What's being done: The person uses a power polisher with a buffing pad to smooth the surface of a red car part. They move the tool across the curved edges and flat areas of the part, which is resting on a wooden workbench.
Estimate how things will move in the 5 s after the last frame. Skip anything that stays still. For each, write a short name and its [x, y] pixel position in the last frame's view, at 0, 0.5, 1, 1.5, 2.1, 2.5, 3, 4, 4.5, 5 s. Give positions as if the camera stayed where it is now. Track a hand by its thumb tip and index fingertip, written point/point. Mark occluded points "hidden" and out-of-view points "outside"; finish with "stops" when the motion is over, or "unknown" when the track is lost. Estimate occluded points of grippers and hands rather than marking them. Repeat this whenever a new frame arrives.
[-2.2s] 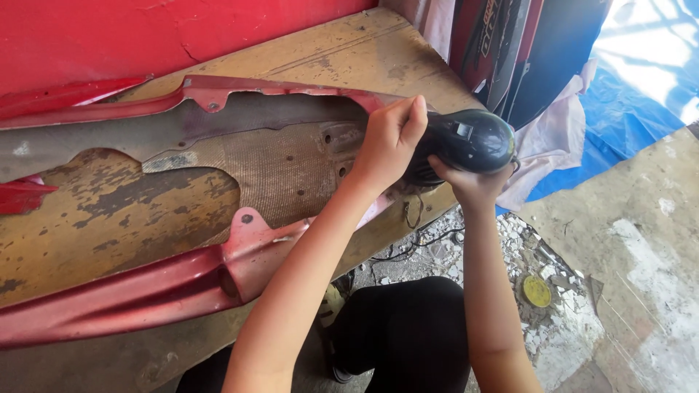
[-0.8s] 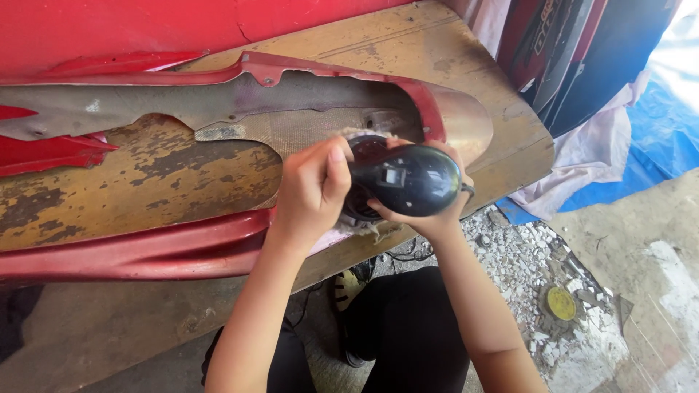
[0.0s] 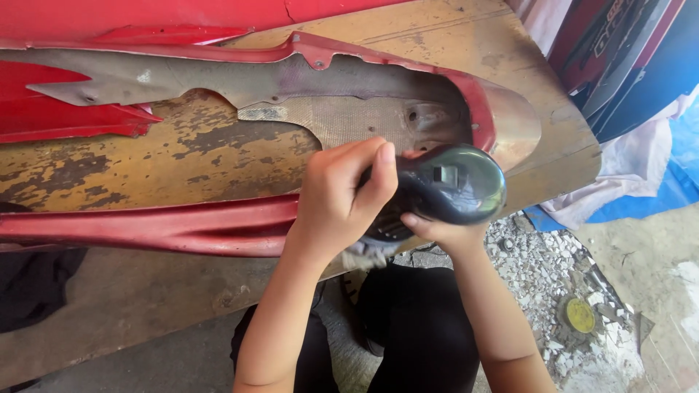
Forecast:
black power polisher with buffing pad: [426, 191] [373, 115] [336, 134] [302, 130] [275, 131] [248, 139] [259, 127] [363, 125] [396, 114] [418, 115]
left hand: [391, 148]/[385, 165] [309, 80]/[321, 83] [302, 101]/[303, 136] [263, 99]/[272, 132] [230, 105]/[249, 143] [201, 121]/[220, 163] [213, 107]/[230, 150] [350, 118]/[326, 122] [398, 129]/[360, 90] [401, 132]/[382, 88]
right hand: [404, 222]/[444, 155] [366, 137]/[390, 91] [328, 161]/[339, 109] [304, 161]/[302, 111] [281, 163]/[273, 117] [255, 173]/[235, 124] [273, 166]/[252, 112] [362, 152]/[371, 105] [395, 139]/[413, 93] [408, 140]/[433, 91]

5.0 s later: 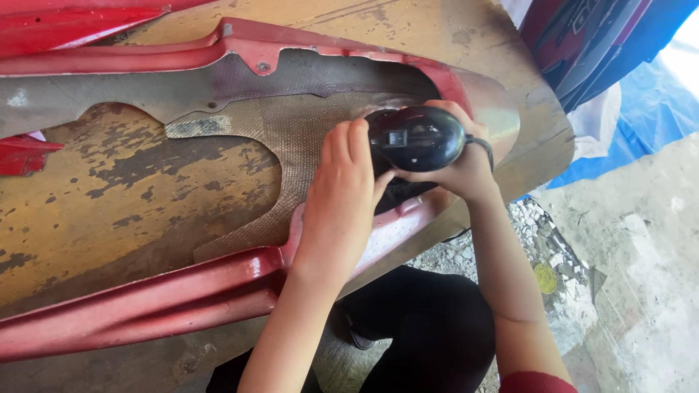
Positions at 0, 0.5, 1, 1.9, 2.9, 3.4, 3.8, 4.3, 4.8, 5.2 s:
black power polisher with buffing pad: [407, 146] [404, 135] [418, 98] [371, 100] [333, 105] [368, 141] [422, 136] [434, 53] outside outside
left hand: [391, 172]/[364, 123] [386, 165]/[359, 109] [397, 116]/[384, 77] [357, 114]/[335, 83] [325, 122]/[296, 95] [354, 159]/[324, 136] [397, 154]/[381, 124] [404, 69]/[383, 38] [352, 3]/outside outside
right hand: [395, 170]/[420, 110] [395, 161]/[420, 98] [402, 128]/[434, 65] [365, 127]/[386, 64] [338, 132]/[353, 64] [369, 170]/[381, 108] [410, 161]/[434, 95] [419, 83]/[457, 3] [362, 22]/outside [435, 18]/outside

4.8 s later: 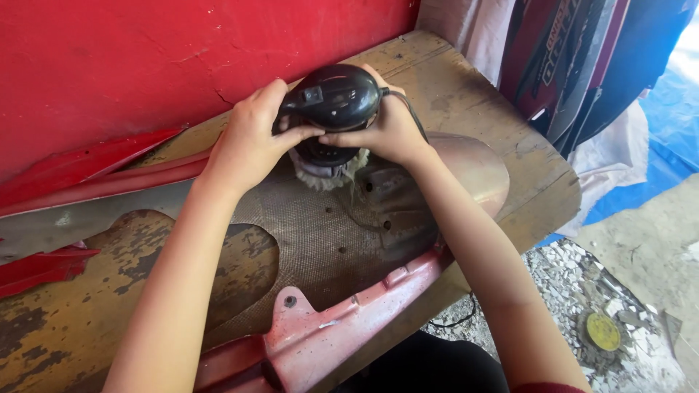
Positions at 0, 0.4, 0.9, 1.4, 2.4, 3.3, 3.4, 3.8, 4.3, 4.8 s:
black power polisher with buffing pad: [331, 118] [400, 104] [422, 112] [440, 105] [475, 85] [523, 115] [539, 122] [517, 98] [544, 126] [563, 163]
left hand: [316, 130]/[296, 98] [379, 114]/[368, 72] [403, 119]/[384, 91] [424, 105]/[398, 84] [490, 87]/[465, 31] [523, 59]/[509, 66] [547, 69]/[530, 72] [523, 40]/[507, 47] [557, 78]/[542, 84] [593, 118]/[569, 118]
right hand: [327, 143]/[336, 81] [389, 128]/[404, 68] [417, 132]/[429, 67] [435, 118]/[447, 71] [476, 91]/[491, 62] [516, 119]/[535, 79] [530, 127]/[551, 82] [518, 98]/[533, 66] [545, 130]/[563, 92] [566, 166]/[586, 127]

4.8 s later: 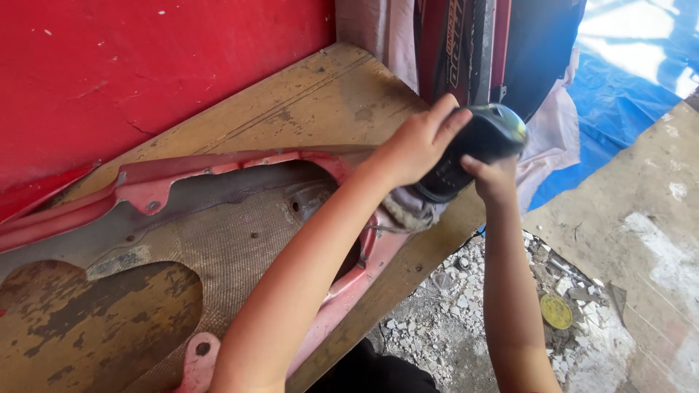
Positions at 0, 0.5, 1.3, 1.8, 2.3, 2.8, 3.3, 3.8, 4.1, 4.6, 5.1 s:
black power polisher with buffing pad: [459, 158] [428, 160] [399, 229] [413, 255] [421, 271] [408, 291] [392, 304] [368, 359] [382, 326] [363, 380] outside
left hand: [465, 114]/[452, 115] [405, 116]/[398, 125] [361, 198]/[360, 200] [387, 240]/[377, 233] [410, 276]/[391, 262] [387, 297]/[371, 278] [364, 325]/[342, 302] [329, 384]/[311, 352] [357, 351]/[342, 326] outside/[301, 384] outside
right hand: [465, 160]/[479, 119] [423, 162]/[441, 118] [391, 239]/[410, 190] [406, 254]/[427, 212] [416, 268]/[441, 224] [400, 283]/[423, 241] [384, 298]/[404, 256] [355, 355]/[379, 293] [383, 315]/[404, 264] [351, 375]/[380, 303] [348, 386]/[361, 319]

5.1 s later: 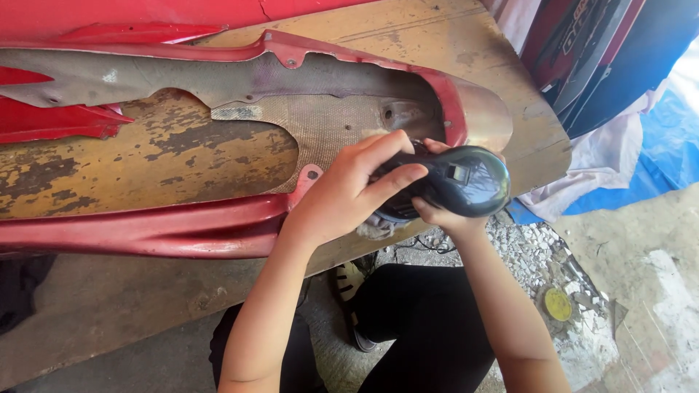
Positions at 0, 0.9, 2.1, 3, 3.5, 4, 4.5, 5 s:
black power polisher with buffing pad: [437, 186] [445, 205] [402, 223] [335, 202] [335, 196] [351, 202] [336, 180] [338, 178]
left hand: [424, 175]/[407, 163] [433, 198]/[413, 182] [376, 223]/[356, 221] [279, 179]/[277, 201] [279, 177]/[277, 188] [328, 185]/[300, 193] [293, 161]/[279, 178] [288, 163]/[277, 173]
right hand: [415, 201]/[447, 149] [426, 221]/[460, 169] [387, 242]/[439, 186] [326, 235]/[331, 155] [320, 222]/[336, 156] [342, 233]/[367, 167] [325, 204]/[345, 141] [331, 193]/[353, 138]

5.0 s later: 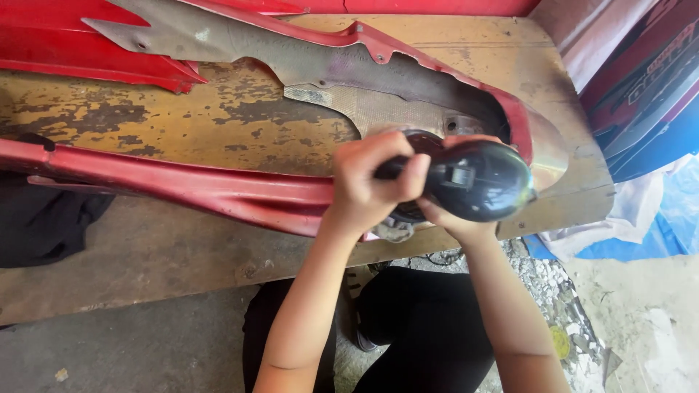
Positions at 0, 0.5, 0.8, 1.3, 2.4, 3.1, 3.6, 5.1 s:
black power polisher with buffing pad: [450, 181] [461, 198] [426, 204] [384, 195] [327, 190] [315, 206] [303, 199] [351, 211]
left hand: [426, 157]/[405, 164] [438, 179]/[417, 183] [389, 186]/[369, 194] [333, 179]/[327, 191] [248, 183]/[273, 189] [240, 197]/[265, 204] [223, 195]/[242, 204] [301, 207]/[301, 216]
right hand: [422, 193]/[461, 146] [432, 207]/[487, 152] [391, 222]/[433, 165] [363, 217]/[401, 158] [340, 167]/[352, 154] [331, 179]/[345, 172] [327, 171]/[338, 161] [368, 198]/[384, 185]

